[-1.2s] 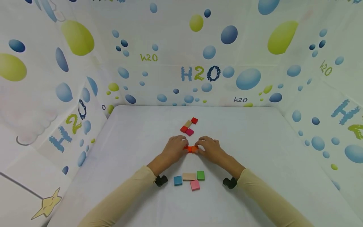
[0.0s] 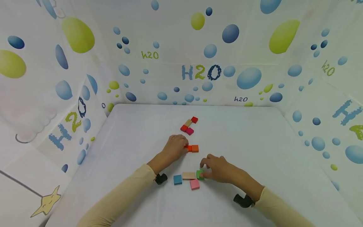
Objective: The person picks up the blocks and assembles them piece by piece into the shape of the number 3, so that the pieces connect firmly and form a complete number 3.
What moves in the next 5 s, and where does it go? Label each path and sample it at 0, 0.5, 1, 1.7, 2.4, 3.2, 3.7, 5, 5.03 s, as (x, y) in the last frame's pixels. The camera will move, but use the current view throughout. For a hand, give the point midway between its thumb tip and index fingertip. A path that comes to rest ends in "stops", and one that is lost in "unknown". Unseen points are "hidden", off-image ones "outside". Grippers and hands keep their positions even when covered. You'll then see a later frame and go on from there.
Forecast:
magenta square block: (189, 131) (189, 131) (190, 131) (190, 132) (195, 140) stops
right hand: (196, 173) (197, 151) (189, 130) (187, 131) (192, 139) (191, 140) (196, 123) (191, 135) (192, 137)

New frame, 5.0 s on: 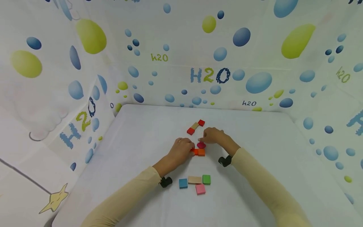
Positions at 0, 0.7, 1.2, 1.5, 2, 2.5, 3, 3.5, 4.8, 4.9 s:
right hand: (198, 140) (200, 143) (199, 142) (198, 143) (197, 144) (202, 126) (191, 124) (196, 129) (200, 146) (200, 146)

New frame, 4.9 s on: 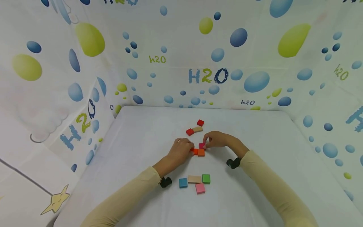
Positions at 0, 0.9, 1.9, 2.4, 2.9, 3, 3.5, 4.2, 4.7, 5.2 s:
red square block: (201, 123) (201, 123) (201, 123) (201, 123) (201, 123) (202, 123) (211, 134) (201, 139) stops
right hand: (200, 146) (197, 149) (201, 124) (203, 124) (198, 121) (199, 123) (208, 134) (198, 139) (198, 140) (197, 128)

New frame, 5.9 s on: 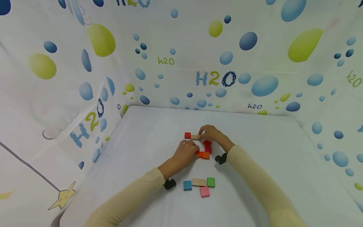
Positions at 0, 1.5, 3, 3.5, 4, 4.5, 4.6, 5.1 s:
green square block: (211, 182) (211, 182) (211, 182) (211, 182) (211, 182) (210, 182) (210, 182) (210, 165)
right hand: (195, 137) (193, 135) (186, 138) (191, 133) (209, 152) (209, 184) (209, 182) (208, 166)

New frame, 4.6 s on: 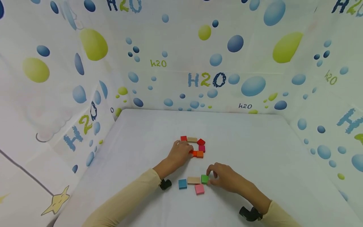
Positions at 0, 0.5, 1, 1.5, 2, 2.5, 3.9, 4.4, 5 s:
green square block: (205, 179) (204, 163) (203, 161) stops
pink square block: (199, 189) (199, 189) (199, 189) (199, 189) (199, 189) (199, 189) (209, 175) (207, 171) (204, 169)
right hand: (203, 180) (202, 164) (201, 161) (200, 161) (196, 173) (194, 189) (207, 174) (206, 172) (202, 171)

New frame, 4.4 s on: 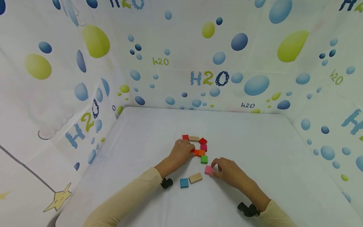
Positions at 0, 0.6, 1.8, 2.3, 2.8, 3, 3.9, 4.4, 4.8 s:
plain wooden rectangular block: (196, 178) (196, 178) (195, 178) (192, 173) (193, 170) (194, 170) (194, 170) hidden hidden
blue square block: (184, 183) (184, 183) (184, 183) (184, 183) (184, 183) (184, 183) (184, 183) (183, 181) (182, 175)
right hand: (207, 171) (203, 170) (194, 179) (192, 174) (193, 173) (194, 172) (189, 175) (179, 183) (178, 178)

